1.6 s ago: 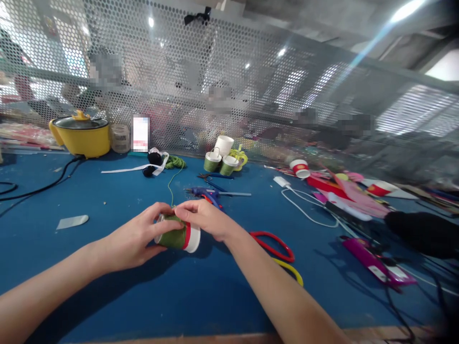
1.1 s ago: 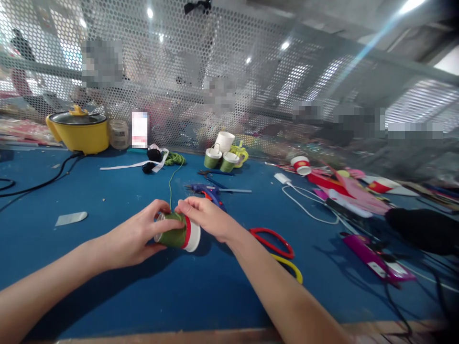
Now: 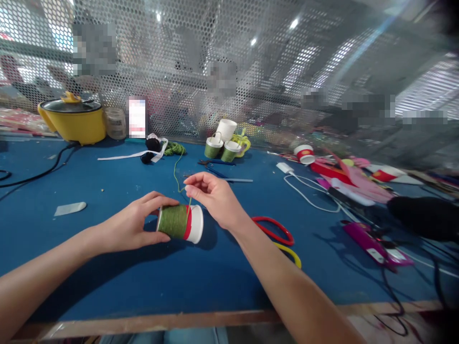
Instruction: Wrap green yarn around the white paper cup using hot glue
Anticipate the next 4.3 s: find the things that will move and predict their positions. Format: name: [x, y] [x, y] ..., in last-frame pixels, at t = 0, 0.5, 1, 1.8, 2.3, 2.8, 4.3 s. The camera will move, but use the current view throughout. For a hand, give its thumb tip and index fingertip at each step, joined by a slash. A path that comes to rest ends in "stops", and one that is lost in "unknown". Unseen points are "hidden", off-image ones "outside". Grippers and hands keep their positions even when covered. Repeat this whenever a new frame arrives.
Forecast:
yarn-wrapped paper cup: [180, 223] [182, 223] [183, 220] [177, 206] [175, 216] [179, 227] [181, 238]
green yarn strand: [179, 184] [177, 186] [178, 184] [176, 177] [177, 182] [189, 180] [177, 182]
left hand: [169, 234]/[180, 205] [165, 230]/[182, 210] [165, 224]/[183, 211] [162, 214]/[175, 198] [166, 226]/[175, 203] [172, 239]/[178, 213] [166, 248]/[191, 216]
right hand: [184, 188]/[187, 185] [183, 193]/[183, 189] [182, 193]/[183, 190] [185, 188]/[182, 190] [185, 188]/[186, 205] [178, 193]/[184, 195] [167, 198]/[174, 203]

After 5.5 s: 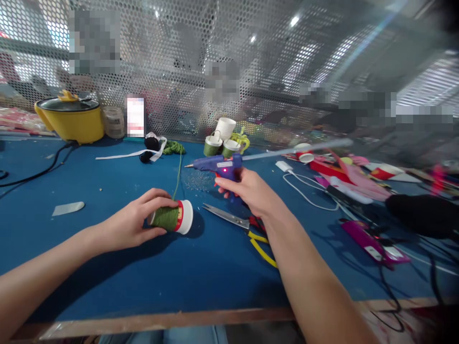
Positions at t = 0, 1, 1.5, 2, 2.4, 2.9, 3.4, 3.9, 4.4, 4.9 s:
blue hot glue gun: [221, 167] [217, 193] [217, 196] [217, 201] [217, 205] [218, 202] [215, 195] [215, 195] [213, 194] [218, 197]
left hand: [164, 225]/[178, 207] [162, 223]/[173, 203] [162, 222]/[173, 202] [163, 222]/[173, 200] [163, 221]/[172, 200] [163, 222]/[173, 202] [162, 224]/[175, 207] stops
right hand: [214, 179]/[217, 179] [208, 208]/[218, 218] [209, 210]/[219, 220] [208, 214]/[220, 224] [209, 220]/[224, 231] [208, 215]/[220, 225] [207, 209]/[219, 220] [207, 209]/[219, 220] [207, 208]/[218, 220] [209, 211]/[223, 224]

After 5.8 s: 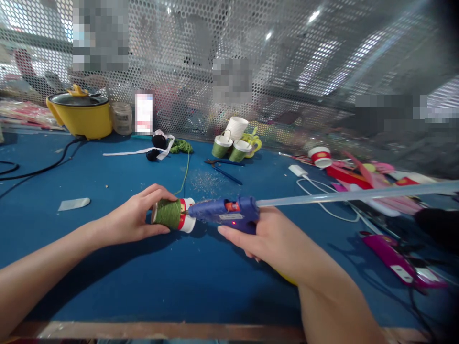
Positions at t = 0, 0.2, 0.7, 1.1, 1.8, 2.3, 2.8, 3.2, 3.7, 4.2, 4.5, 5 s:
yarn-wrapped paper cup: [174, 214] [174, 213] [174, 214] [175, 215] [176, 218] [175, 209] [176, 212] [177, 214] [180, 221] [181, 219] [182, 217] [180, 213]
blue hot glue gun: [229, 212] [230, 212] [228, 214] [231, 208] [223, 198] [219, 178] stops
left hand: [168, 226]/[176, 203] [170, 226]/[176, 203] [169, 226]/[175, 203] [168, 225]/[177, 203] [165, 226]/[180, 208] [165, 219]/[177, 201] [166, 221]/[178, 204] [170, 227]/[179, 199] [173, 235]/[181, 208] [170, 229]/[183, 211] [172, 226]/[187, 214] [177, 226]/[179, 194]
right hand: [220, 225]/[229, 236] [219, 224]/[225, 233] [219, 226]/[224, 235] [218, 221]/[234, 238] [213, 211]/[223, 223] [216, 181]/[218, 192] [174, 179]/[174, 198] [180, 180]/[186, 184] [184, 180]/[189, 188] [176, 189]/[187, 195] [177, 190]/[188, 197] [182, 185]/[189, 195]

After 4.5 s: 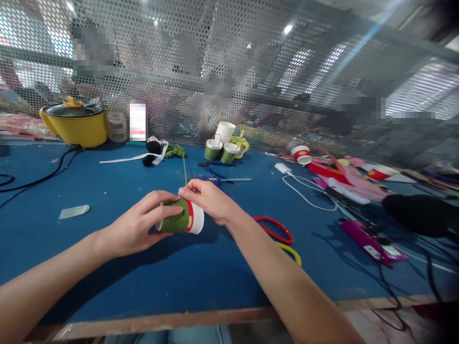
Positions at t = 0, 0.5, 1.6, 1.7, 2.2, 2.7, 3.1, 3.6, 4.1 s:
yarn-wrapped paper cup: [181, 216] [178, 212] [178, 216] [179, 218] [181, 225] [178, 219] [174, 210] stops
blue hot glue gun: [213, 181] [213, 181] [213, 181] [213, 181] [213, 181] [213, 181] [214, 176] [222, 157] [216, 178]
left hand: [171, 225]/[185, 212] [177, 224]/[177, 196] [175, 227]/[179, 205] [174, 228]/[180, 205] [173, 237]/[188, 208] [169, 232]/[182, 206] [165, 220]/[176, 198] [163, 217]/[176, 198] [168, 218]/[176, 201]
right hand: [174, 192]/[185, 198] [179, 187]/[186, 196] [178, 189]/[185, 196] [175, 191]/[184, 198] [172, 194]/[181, 199] [206, 171]/[208, 178] [220, 193]/[219, 191] [213, 191]/[212, 192] [212, 204]/[214, 211]

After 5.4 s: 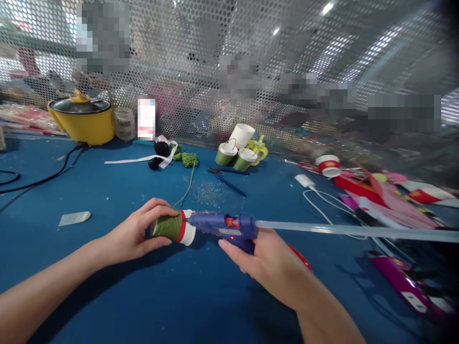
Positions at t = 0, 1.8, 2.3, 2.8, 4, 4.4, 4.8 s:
blue hot glue gun: [228, 227] [227, 224] [228, 229] [227, 234] [225, 241] [226, 233] [221, 227]
right hand: [219, 238]/[219, 244] [222, 235]/[225, 248] [222, 239]/[221, 243] [223, 245]/[226, 248] [224, 250]/[223, 245] [221, 239]/[218, 242] [219, 233]/[218, 241]

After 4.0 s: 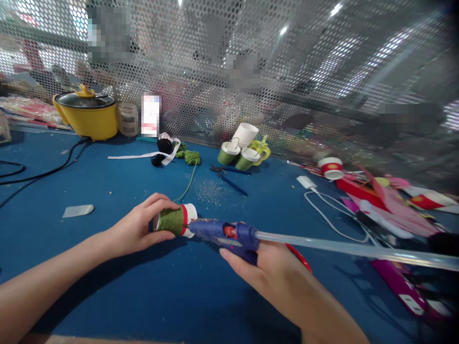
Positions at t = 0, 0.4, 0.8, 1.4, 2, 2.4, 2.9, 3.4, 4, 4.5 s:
yarn-wrapped paper cup: [176, 221] [177, 223] [178, 226] [176, 221] [178, 223] [179, 228] [181, 233] stops
blue hot glue gun: [228, 234] [230, 227] [226, 220] [235, 189] [236, 206] stops
left hand: [173, 231]/[180, 209] [172, 233]/[182, 213] [172, 236]/[183, 218] [171, 231]/[180, 212] [172, 233]/[182, 215] [174, 237]/[184, 217] [176, 244]/[183, 218] [174, 248]/[185, 224] [173, 245]/[187, 229] [173, 241]/[188, 222]
right hand: [225, 246]/[224, 241] [223, 235]/[219, 238] [221, 229]/[220, 237] [230, 194]/[233, 202] [198, 189]/[197, 202] [180, 192]/[182, 198] [188, 186]/[193, 195] [184, 193]/[188, 203] [176, 202]/[188, 209] [180, 198]/[191, 207]

